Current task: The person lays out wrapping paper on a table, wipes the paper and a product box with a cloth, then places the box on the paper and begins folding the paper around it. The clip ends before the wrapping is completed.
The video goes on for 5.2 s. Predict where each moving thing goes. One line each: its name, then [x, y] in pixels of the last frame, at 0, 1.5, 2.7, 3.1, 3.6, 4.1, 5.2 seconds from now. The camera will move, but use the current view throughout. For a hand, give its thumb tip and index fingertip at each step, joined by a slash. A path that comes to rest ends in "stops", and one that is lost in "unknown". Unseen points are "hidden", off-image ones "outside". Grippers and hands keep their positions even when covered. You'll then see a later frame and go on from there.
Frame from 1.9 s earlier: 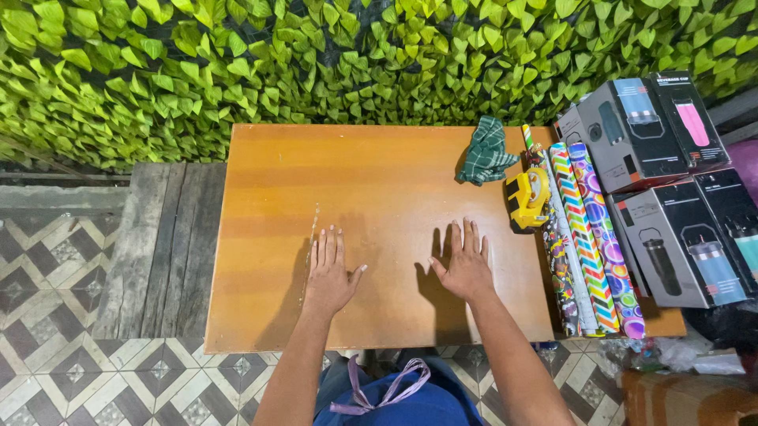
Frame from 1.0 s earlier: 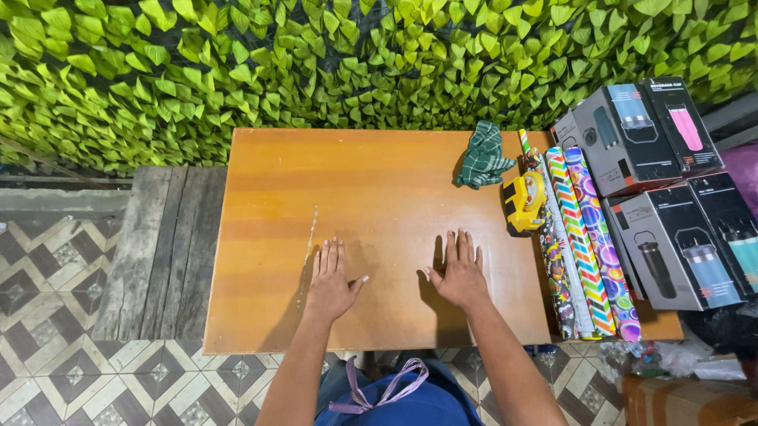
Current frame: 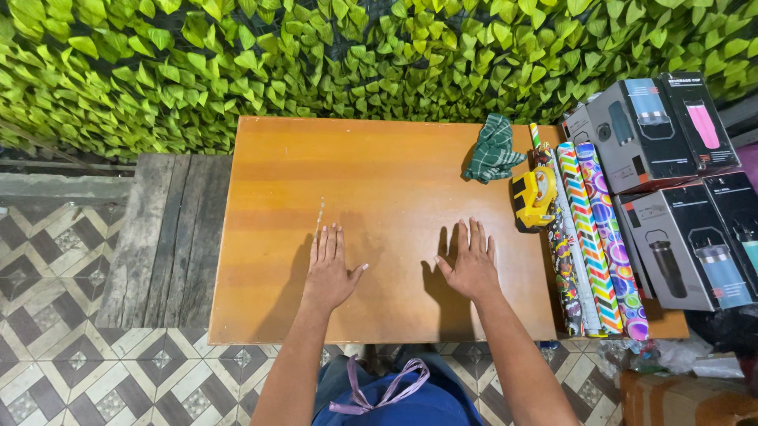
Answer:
purple circle-patterned wrapping paper with white back: [611, 237] [611, 237] [611, 237] [611, 237] [603, 233] [615, 224] [471, 242]
left hand: [364, 266]/[336, 228] [361, 257]/[332, 224] [353, 283]/[334, 253] [347, 284]/[330, 255] [350, 283]/[331, 258] [449, 283]/[439, 256] [481, 267]/[474, 245]
right hand: [438, 258]/[465, 221] [446, 250]/[474, 218] [539, 251]/[556, 241] [550, 255]/[565, 250] [597, 251]/[625, 243] [625, 247]/[640, 243] [482, 278]/[481, 271]

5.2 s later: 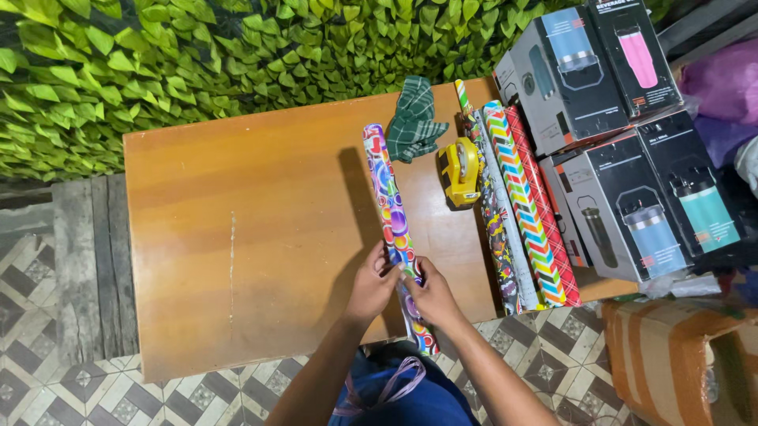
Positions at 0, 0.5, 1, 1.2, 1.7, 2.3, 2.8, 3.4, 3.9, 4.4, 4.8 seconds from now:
purple circle-patterned wrapping paper with white back: [397, 234] [350, 245] [330, 255] [334, 255] [330, 251] [312, 250] [305, 246] [296, 244] stops
left hand: [399, 266]/[392, 242] [336, 273]/[335, 256] [294, 282]/[288, 265] [291, 284]/[286, 268] [263, 287]/[259, 267] [240, 293]/[226, 280] [267, 303]/[238, 286] [250, 304]/[220, 288] [245, 306]/[215, 291] [233, 313]/[205, 298] [295, 306]/[282, 277]
right hand: [404, 276]/[405, 266] [356, 286]/[377, 253] [368, 278]/[370, 253] [370, 284]/[362, 263] [383, 268]/[386, 247] [387, 256]/[396, 237] [402, 252]/[402, 232] [388, 250]/[400, 231] [404, 239]/[404, 222] [421, 231]/[413, 211] [389, 194]/[391, 171]

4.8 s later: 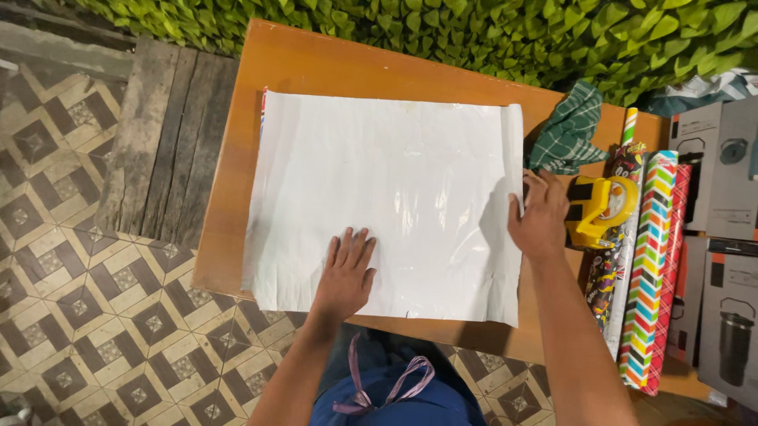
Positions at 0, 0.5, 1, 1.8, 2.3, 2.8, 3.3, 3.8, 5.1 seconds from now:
purple circle-patterned wrapping paper with white back: [385, 208] [377, 211] [373, 211] [379, 210] [381, 211] [387, 206] [385, 205] [382, 201] [373, 187]
green plaid cloth: [568, 133] [565, 147] [403, 263] [525, 274] [522, 268] [522, 165] [515, 151] [415, 251] [288, 106]
left hand: [371, 271]/[370, 238] [373, 274]/[373, 242] [373, 278]/[371, 241] [364, 274]/[365, 241] [364, 276]/[364, 240] [372, 273]/[366, 236] [368, 269]/[363, 235] [310, 258]/[275, 224] [311, 263]/[280, 225]
right hand: [512, 197]/[529, 174] [544, 195]/[564, 170] [397, 285]/[405, 256] [494, 279]/[519, 277] [496, 271]/[521, 259] [488, 186]/[515, 158] [482, 170]/[507, 145] [398, 285]/[413, 252] [283, 143]/[283, 108]

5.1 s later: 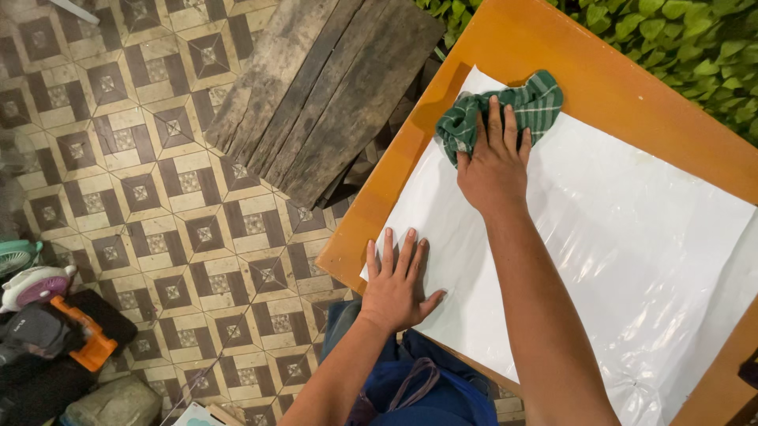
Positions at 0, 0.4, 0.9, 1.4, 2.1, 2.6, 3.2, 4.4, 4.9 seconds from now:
purple circle-patterned wrapping paper with white back: [557, 248] [571, 260] [546, 268] [565, 278] [550, 270] [547, 263] [559, 269] [560, 263] [555, 262]
green plaid cloth: [500, 117] [501, 145] [562, 315] [510, 310] [496, 303] [449, 260] [546, 320] outside [717, 220]
left hand: [441, 295]/[422, 239] [441, 297]/[419, 241] [431, 295]/[414, 246] [427, 297]/[422, 249] [452, 328]/[475, 308] [435, 316]/[430, 275] [440, 304]/[428, 260] [453, 290]/[428, 253] [450, 291]/[427, 256]
right hand: [462, 150]/[479, 111] [465, 184]/[480, 148] [519, 334]/[546, 313] [465, 333]/[498, 306] [542, 353]/[584, 336] [543, 349]/[587, 334] [489, 347]/[514, 320] [697, 280]/[732, 250] [632, 246]/[673, 205]

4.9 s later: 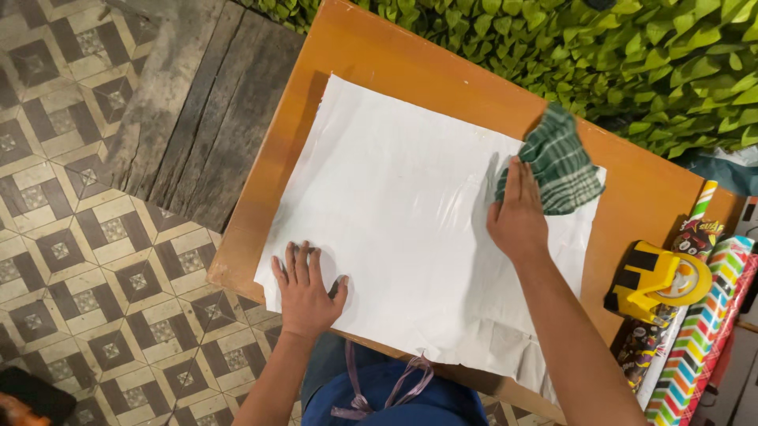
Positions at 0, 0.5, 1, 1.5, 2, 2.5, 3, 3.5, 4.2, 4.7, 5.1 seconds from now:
purple circle-patterned wrapping paper with white back: [432, 231] [420, 216] [402, 216] [407, 220] [415, 228] [432, 239] [440, 242] [440, 239] [431, 242] [453, 253] [452, 254]
green plaid cloth: [554, 166] [408, 155] [319, 141] [404, 96] [572, 174] [520, 289] [531, 302] [486, 293] [450, 266] [328, 211] [361, 207]
left hand: [343, 278]/[314, 249] [342, 277]/[314, 249] [341, 277]/[316, 249] [341, 277]/[317, 251] [337, 281]/[308, 251] [339, 284]/[314, 250] [343, 280]/[320, 246] [356, 278]/[335, 243] [443, 327]/[454, 290] [320, 262]/[319, 232] [331, 248]/[338, 214]
right hand: [499, 203]/[518, 159] [376, 220]/[373, 166] [335, 215]/[314, 168] [383, 160]/[394, 115] [526, 209]/[560, 187] [464, 319]/[501, 291] [481, 342]/[513, 312] [451, 341]/[481, 312] [468, 325]/[499, 302] [508, 333]/[544, 305] [462, 332]/[486, 298]

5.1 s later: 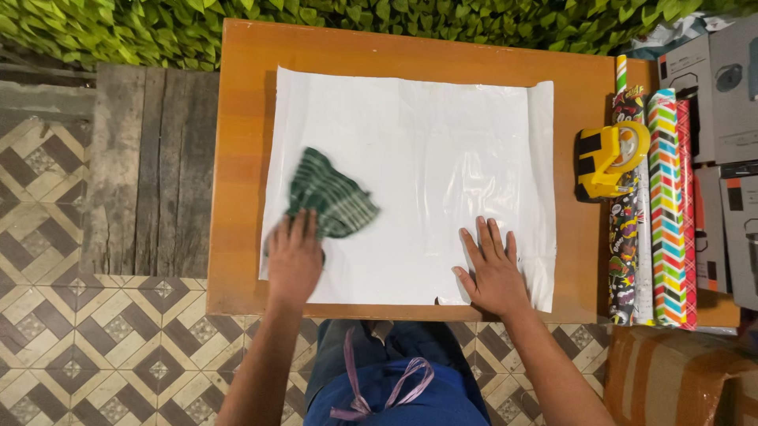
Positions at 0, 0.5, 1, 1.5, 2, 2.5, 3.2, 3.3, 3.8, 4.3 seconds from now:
purple circle-patterned wrapping paper with white back: [409, 192] [417, 194] [417, 194] [412, 181] [412, 180] [412, 182] [423, 181] stops
green plaid cloth: [328, 198] [401, 216] [468, 254] [502, 260] [567, 249] [570, 239] [590, 272] stops
black and gray box with blue tumbler picture: [743, 240] [743, 240] [743, 240] [743, 240] [743, 240] [743, 240] [743, 240] [743, 240] [732, 237] outside
left hand: [315, 242]/[309, 209] [400, 257]/[400, 227] [465, 255]/[472, 243] [425, 261]/[417, 229] [427, 261]/[412, 230] [435, 262]/[411, 230] [602, 233]/[601, 197] [643, 214]/[642, 175] [740, 193]/[743, 156] outside
right hand: [456, 268]/[466, 231] [471, 267]/[474, 237] [470, 268]/[482, 241] [563, 251]/[557, 240] [565, 257]/[584, 230] [575, 244]/[586, 240] [757, 339]/[748, 327] outside/[755, 320] outside/[747, 312] outside

